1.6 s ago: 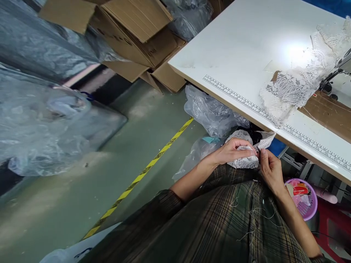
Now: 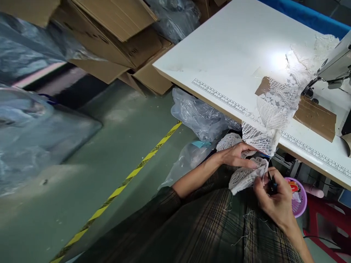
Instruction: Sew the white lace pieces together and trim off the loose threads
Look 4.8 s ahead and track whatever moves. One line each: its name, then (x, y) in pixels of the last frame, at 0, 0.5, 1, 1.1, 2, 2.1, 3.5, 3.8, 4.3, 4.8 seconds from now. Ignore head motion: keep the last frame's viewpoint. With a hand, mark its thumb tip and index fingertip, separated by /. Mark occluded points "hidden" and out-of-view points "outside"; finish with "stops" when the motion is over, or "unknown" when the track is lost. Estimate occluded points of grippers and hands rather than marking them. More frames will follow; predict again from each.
blue thread snips: (272, 184) (285, 175) (283, 175) (283, 175) (245, 156) (245, 157) (283, 160) (272, 165) (270, 170) (270, 170)
white lace piece: hidden hidden hidden hidden hidden hidden (246, 173) (252, 173) (254, 172) (251, 164)
white lace piece: (247, 175) (260, 164) (262, 167) (262, 166) (233, 168) (233, 169) (265, 158) (256, 169) (254, 174) (252, 165)
left hand: (259, 168)/(263, 160) (268, 155)/(263, 156) (274, 169)/(270, 163) (276, 167)/(270, 164) (242, 162)/(241, 162) (243, 160)/(240, 161) (254, 174)/(260, 157) (260, 169)/(260, 168) (259, 163)/(256, 162) (259, 159)/(249, 155)
right hand: (257, 178)/(262, 188) (273, 167)/(277, 170) (271, 171)/(268, 172) (272, 171)/(270, 171) (246, 156)/(245, 168) (247, 156)/(245, 168) (273, 155)/(272, 158) (260, 161)/(259, 162) (259, 165)/(261, 164) (259, 165)/(260, 166)

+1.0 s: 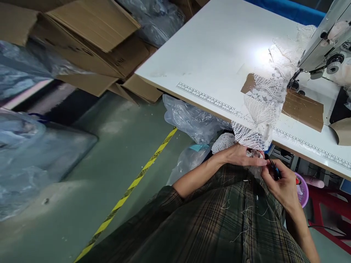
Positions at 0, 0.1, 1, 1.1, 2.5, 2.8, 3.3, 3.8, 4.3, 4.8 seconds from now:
blue thread snips: (275, 169) (274, 169) (236, 155) (236, 155) (274, 154) (263, 161) (261, 166) (262, 166) (269, 161) (269, 163)
long chain of white lace pieces: (265, 99) (265, 98) (260, 91) stops
white lace piece: hidden hidden hidden hidden (239, 171) (244, 170) (246, 170) (243, 162) (246, 157) (246, 159)
white lace piece: (254, 164) (254, 163) (225, 168) (225, 169) (258, 155) (248, 167) (247, 171) (243, 163) (247, 157) (247, 160)
left hand: (265, 165)/(262, 159) (266, 162)/(262, 160) (232, 161)/(232, 161) (233, 159)/(232, 160) (245, 172)/(252, 154) (251, 166)/(251, 165) (249, 160)/(247, 160) (248, 156)/(239, 153) (246, 153)/(244, 139) (249, 154)/(248, 142)
right hand: (262, 167)/(261, 168) (263, 167)/(262, 167) (235, 154)/(238, 166) (236, 154)/(238, 166) (263, 150)/(264, 154) (251, 158)/(251, 159) (250, 162)/(252, 161) (250, 162)/(252, 163) (254, 158)/(259, 160) (258, 161)/(256, 160)

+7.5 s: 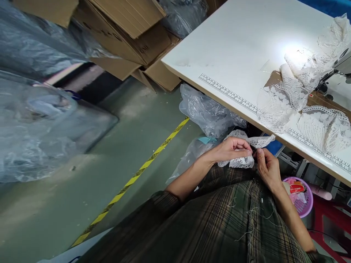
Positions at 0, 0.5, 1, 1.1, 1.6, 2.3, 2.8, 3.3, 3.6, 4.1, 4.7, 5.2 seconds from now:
blue thread snips: (256, 152) (256, 151) (267, 166) (260, 175) (265, 160) (261, 157) (267, 164) (283, 164) (284, 165) (274, 169) stops
white lace piece: (239, 159) (240, 158) (222, 128) (222, 129) hidden hidden hidden (231, 157) (241, 164) (258, 172) (255, 168) (255, 164)
white lace piece: (261, 141) (262, 141) (255, 152) (244, 165) (248, 167) (252, 161) (250, 162) (266, 161) (264, 162) (260, 173) (257, 170) (257, 165)
left hand: (254, 157)/(251, 155) (256, 156)/(250, 155) (240, 127)/(238, 129) (242, 130)/(240, 131) (258, 161)/(259, 159) (259, 159)/(257, 159) (256, 153)/(256, 146) (242, 162)/(245, 151) (251, 169)/(252, 163) (262, 170)/(259, 170) (265, 167)/(257, 159) (259, 164)/(262, 145)
right hand: (258, 150)/(255, 160) (257, 153)/(256, 163) (256, 157)/(257, 164) (250, 169)/(249, 173) (263, 161)/(258, 167) (262, 154)/(257, 163) (256, 160)/(256, 163) (274, 163)/(273, 166) (271, 161)/(272, 161) (261, 168)/(259, 166) (259, 170)/(267, 165) (262, 163)/(259, 162)

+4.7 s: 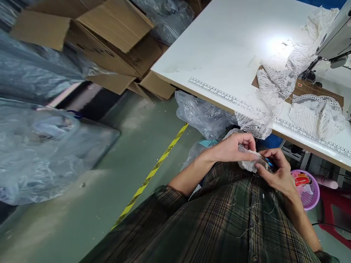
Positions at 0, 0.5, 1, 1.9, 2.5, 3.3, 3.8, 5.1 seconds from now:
blue thread snips: (268, 161) (269, 161) (268, 159) (269, 159) outside outside outside outside
white lace piece: (316, 115) (316, 115) (316, 115) (316, 115) (316, 115) (309, 121) outside (267, 160)
white lace piece: (251, 162) (252, 158) (250, 156) (253, 159) (274, 111) (287, 105) (344, 54) (265, 158)
white lace piece: (253, 163) (253, 159) (251, 157) (254, 159) (272, 112) (283, 108) (294, 95) (294, 95)
left hand: (260, 159)/(253, 153) (255, 157)/(257, 139) (252, 150)/(254, 137) (257, 151)/(255, 152) (296, 101)/(293, 104) (296, 93)/(294, 96) outside (264, 152)/(270, 155)
right hand: (256, 164)/(263, 158) (259, 157)/(256, 156) (258, 156)/(254, 154) (263, 156)/(256, 154) outside (336, 115)/(330, 117) outside (280, 149)/(268, 154)

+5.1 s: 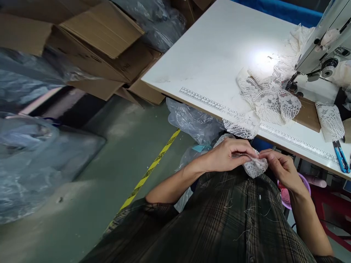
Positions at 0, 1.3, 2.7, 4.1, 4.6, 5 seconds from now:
white lace piece: (256, 166) (252, 167) (250, 171) (255, 162) (279, 166) (271, 162)
white lace piece: (253, 164) (249, 165) (249, 169) (249, 160) (240, 154) (243, 155)
left hand: (252, 158)/(257, 161) (252, 157)/(252, 157) (251, 165)/(250, 162) (250, 158)/(248, 153) (247, 151)/(244, 146) (249, 152)/(247, 146)
right hand: (266, 155)/(256, 160) (257, 159)/(254, 162) (254, 166)/(252, 165) (260, 156)/(259, 159) (289, 161)/(288, 163) (281, 160)/(277, 156)

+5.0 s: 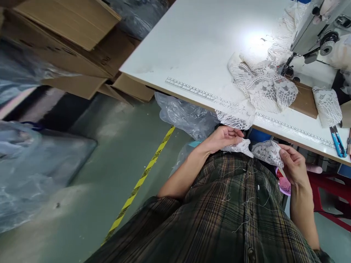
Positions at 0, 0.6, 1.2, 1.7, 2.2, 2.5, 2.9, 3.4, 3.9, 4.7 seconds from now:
white lace piece: (268, 153) (285, 152) (314, 113) stops
white lace piece: (239, 148) (242, 151) (245, 160) (245, 150) (243, 149) (248, 155) (251, 156) (254, 157) (252, 155) (252, 152)
white lace piece: (273, 94) (273, 94) (271, 87) (286, 127) (253, 165) (249, 155) (252, 156) (255, 158) (253, 156) (253, 153)
left hand: (246, 143)/(243, 138) (254, 145)/(250, 143) (258, 157)/(256, 155) (251, 144)/(249, 140) (253, 140)/(256, 145) (260, 153)/(256, 151) (256, 160)/(250, 156) (256, 154)/(251, 153) (255, 150)/(246, 144) (249, 147)/(245, 137)
right hand: (279, 150)/(274, 146) (321, 134)/(311, 131) (292, 83)/(290, 81) (297, 116)/(297, 118) (256, 149)/(255, 151) (257, 152)/(260, 154) (259, 158)/(262, 161) (260, 161)/(260, 164) (258, 155)/(262, 157) (261, 152)/(263, 150)

